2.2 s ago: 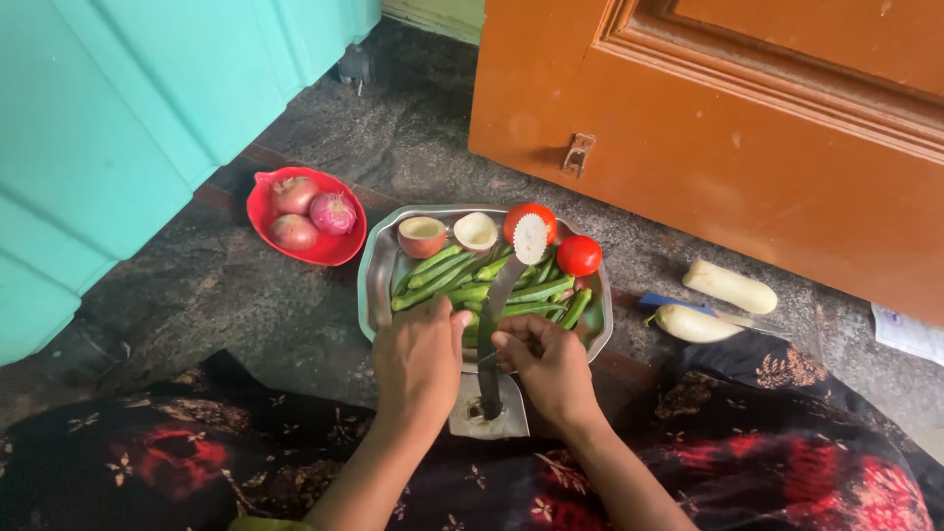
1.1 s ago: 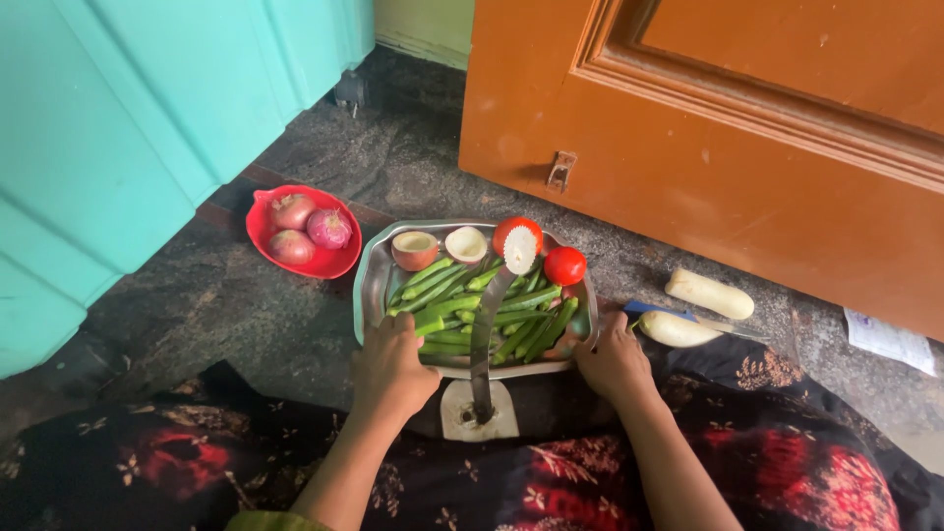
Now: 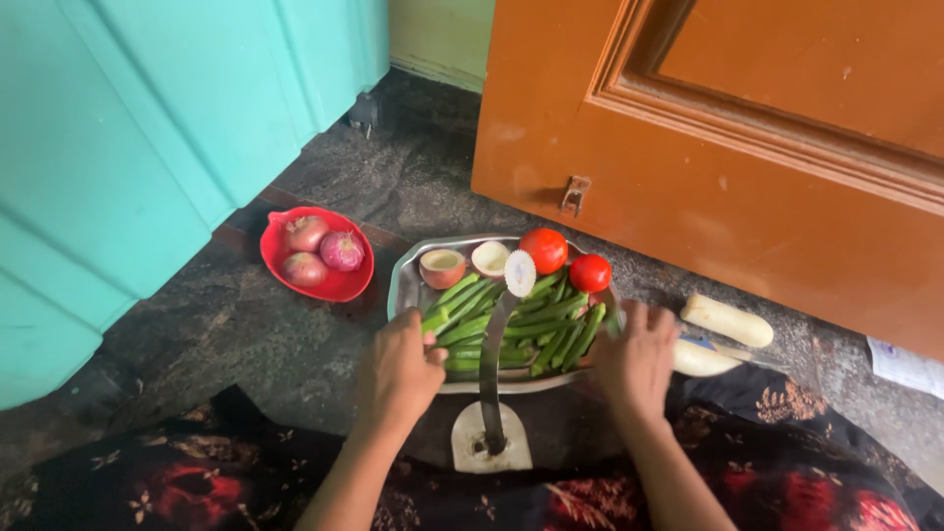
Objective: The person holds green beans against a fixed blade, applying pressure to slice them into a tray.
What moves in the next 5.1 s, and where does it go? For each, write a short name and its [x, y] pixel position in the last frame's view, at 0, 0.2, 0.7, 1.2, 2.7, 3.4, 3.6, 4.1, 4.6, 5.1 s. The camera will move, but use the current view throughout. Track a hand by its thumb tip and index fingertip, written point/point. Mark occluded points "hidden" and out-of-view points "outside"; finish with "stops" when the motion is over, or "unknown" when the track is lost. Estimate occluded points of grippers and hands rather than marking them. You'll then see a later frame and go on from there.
pile of green okra: [513, 323] [511, 310] [515, 305] [524, 306] [564, 314] stops
green okra pod: [428, 326] [427, 313] [442, 307] [444, 299] [399, 315] [490, 361] [487, 376] stops
left hand: [437, 347]/[423, 332] [445, 363]/[416, 316] [452, 365]/[434, 311] [467, 351]/[452, 293] [420, 362]/[390, 333] [483, 363]/[478, 367] [489, 383]/[483, 375] [486, 387]/[479, 384] [486, 378]/[475, 370] [482, 378]/[474, 372]
right hand: [606, 329]/[626, 304] [500, 364]/[513, 314] [467, 375]/[464, 283] [477, 348]/[463, 302] [606, 327]/[681, 324] [518, 377]/[515, 359] [508, 382]/[504, 365] [505, 381]/[501, 376] [501, 376]/[501, 371] [510, 370]/[509, 360]

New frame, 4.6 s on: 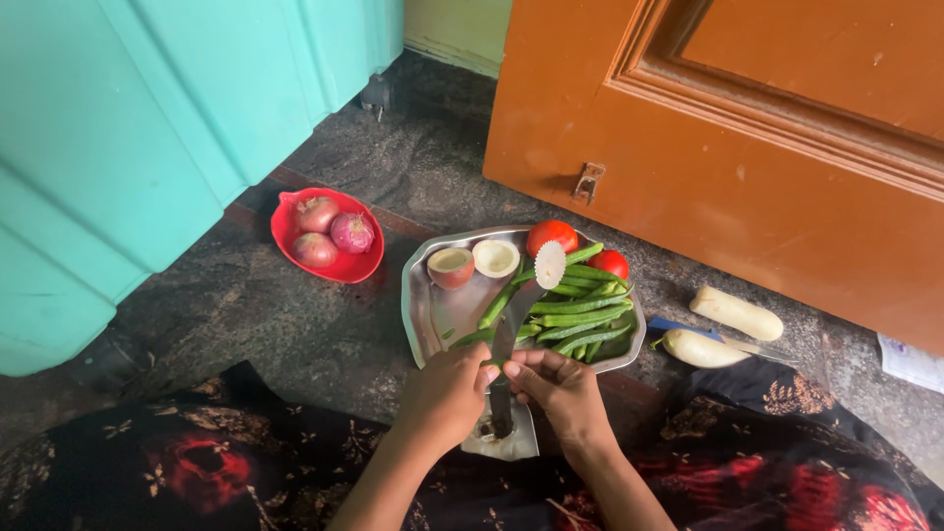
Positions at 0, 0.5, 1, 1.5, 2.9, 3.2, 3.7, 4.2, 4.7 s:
left hand: [495, 369]/[484, 361] [491, 369]/[482, 363] [502, 389]/[498, 382] [492, 376]/[490, 361] [490, 380]/[484, 366] [484, 377]/[476, 367] [486, 374]/[479, 368] [481, 378]/[473, 363] [489, 381]/[479, 368]
right hand: [510, 367]/[509, 362] [519, 362]/[518, 351] [514, 388]/[509, 377] [505, 373]/[505, 368] stops

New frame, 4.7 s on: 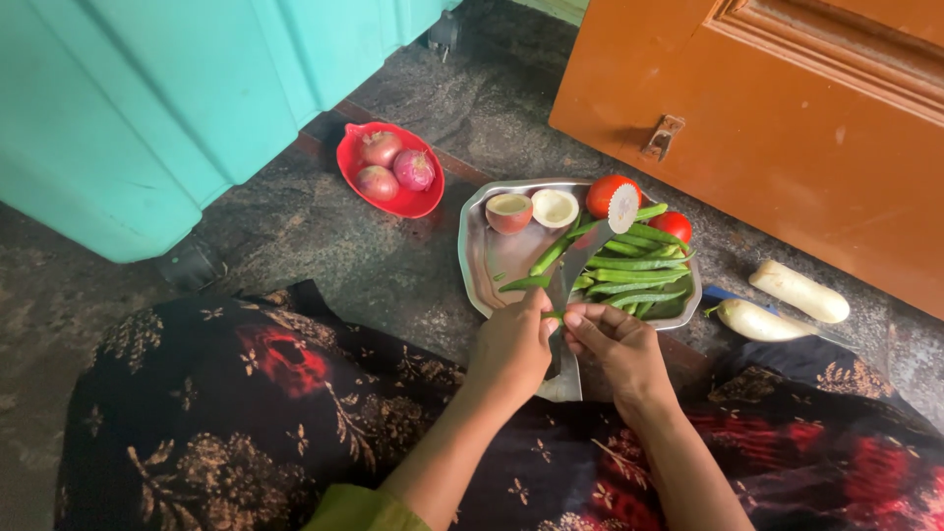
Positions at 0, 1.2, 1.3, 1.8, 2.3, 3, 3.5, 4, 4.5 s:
left hand: [553, 321]/[543, 308] [555, 326]/[544, 314] [556, 322]/[542, 311] [553, 317]/[539, 301] [550, 316]/[536, 301] [554, 320]/[542, 309] [542, 313]/[533, 298] [567, 317]/[562, 301] [559, 313]/[550, 302]

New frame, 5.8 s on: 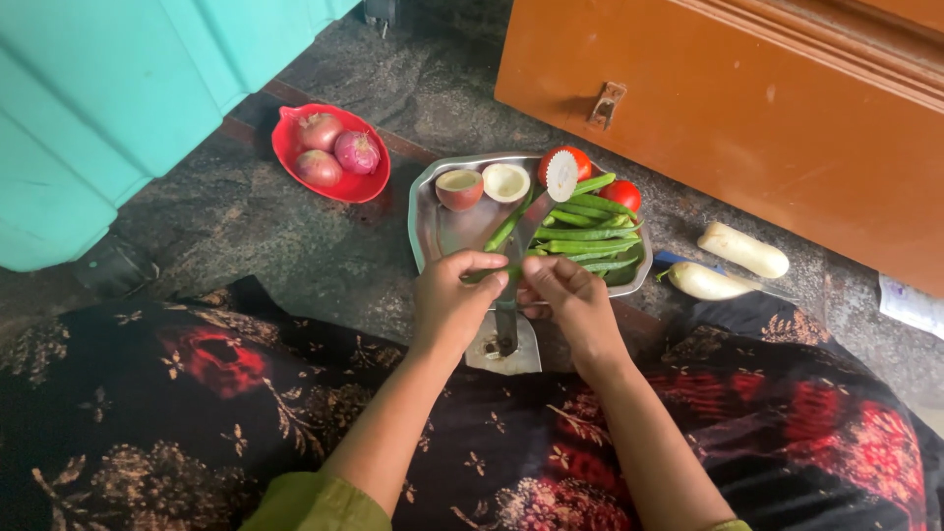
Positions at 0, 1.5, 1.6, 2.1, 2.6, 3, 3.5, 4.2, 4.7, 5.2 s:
green okra pod: [499, 271] [505, 290] [504, 292] [496, 276] [509, 283] [501, 284] [500, 275] [507, 281] stops
left hand: [503, 275]/[501, 259] [515, 298]/[506, 280] [514, 298]/[504, 279] [503, 277]/[488, 261] [504, 287]/[491, 265] [509, 287]/[498, 268] [507, 278]/[494, 262] [496, 281]/[485, 268] [506, 284]/[494, 270] [493, 284]/[488, 265]
right hand: [535, 271]/[524, 273] [532, 288]/[524, 288] [531, 293]/[524, 290] [522, 281]/[522, 273] [546, 270]/[530, 267] [531, 283]/[525, 278] [529, 278]/[525, 273] [542, 268]/[530, 270] [526, 286]/[519, 286] [538, 274]/[527, 275]

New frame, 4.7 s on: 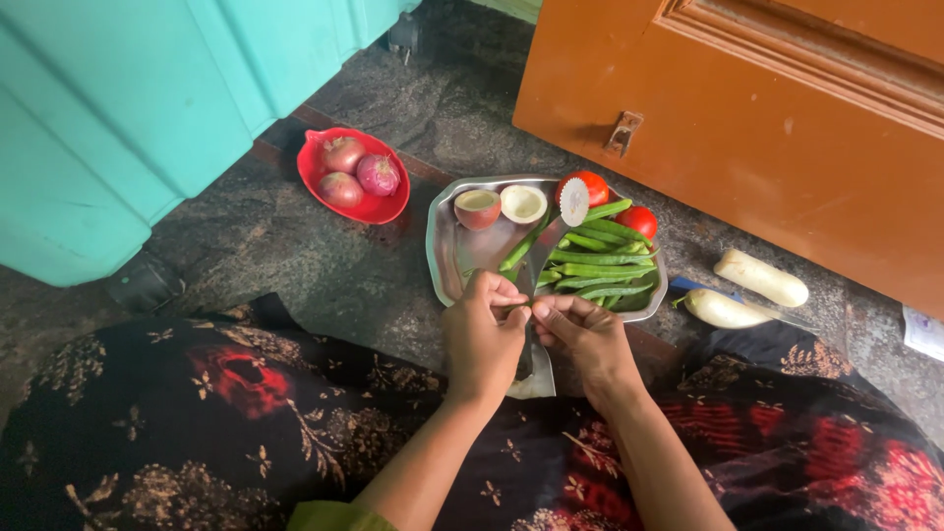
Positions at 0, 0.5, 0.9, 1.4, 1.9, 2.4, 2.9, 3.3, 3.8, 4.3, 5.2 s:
green okra pod: [521, 302] [520, 307] [522, 308] [522, 303] [536, 308] [527, 311] [508, 295] [457, 282] hidden hidden hidden
left hand: [523, 306]/[511, 293] [510, 307]/[505, 288] [522, 312]/[507, 298] [519, 305]/[509, 295] [527, 309]/[515, 295] [525, 313]/[511, 302] [504, 296]/[492, 288] [467, 276]/[453, 272] [447, 246]/[435, 241] [466, 228]/[487, 206] [404, 241]/[402, 221]
right hand: [542, 309]/[535, 308] [555, 297]/[543, 297] [545, 306]/[537, 305] [538, 309]/[533, 302] [560, 296]/[545, 295] [540, 317]/[535, 312] [550, 305]/[542, 298] [564, 297]/[555, 286] [610, 272]/[608, 255] [544, 291]/[539, 253] [644, 257]/[629, 259]

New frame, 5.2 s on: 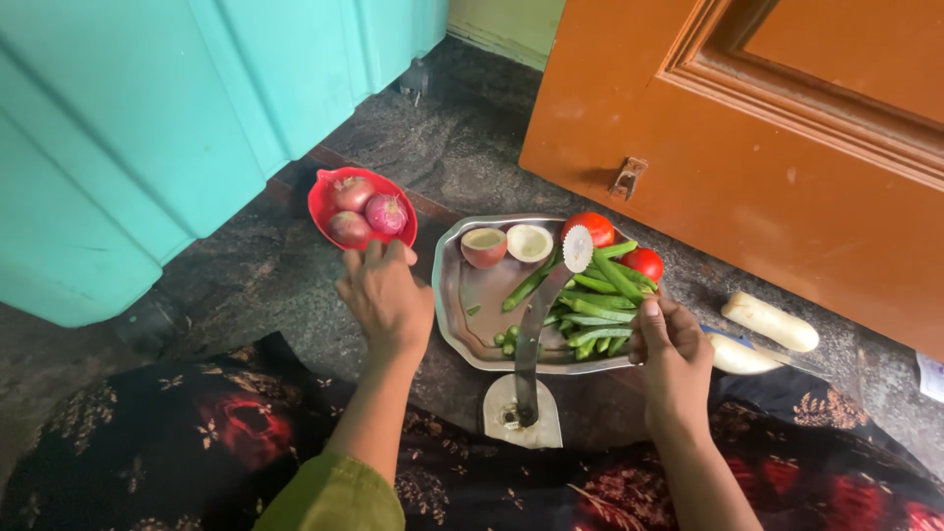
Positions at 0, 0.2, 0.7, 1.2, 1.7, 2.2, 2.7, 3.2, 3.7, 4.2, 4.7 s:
green okra pod: [619, 282] [602, 293] [628, 334] [521, 344] [519, 344] [527, 346] [531, 330] [532, 340] [513, 341] [512, 348] [518, 343]
left hand: [410, 278]/[408, 259] [432, 238]/[418, 228] [517, 287]/[496, 257] [546, 336]/[525, 338] [521, 351]/[517, 348] [525, 353]/[517, 357] [529, 338]/[519, 339] [528, 347]/[513, 354] [517, 347]/[508, 343] [522, 358]/[521, 348] [519, 349]/[514, 351]
right hand: [648, 300]/[633, 302] [640, 313]/[622, 310] [675, 337]/[664, 346] [549, 346]/[537, 342] [550, 350]/[540, 340] [544, 354]/[539, 345] [543, 341]/[540, 330] [545, 343]/[537, 341] [586, 370]/[590, 369] [542, 352]/[535, 348] [536, 346]/[533, 340]

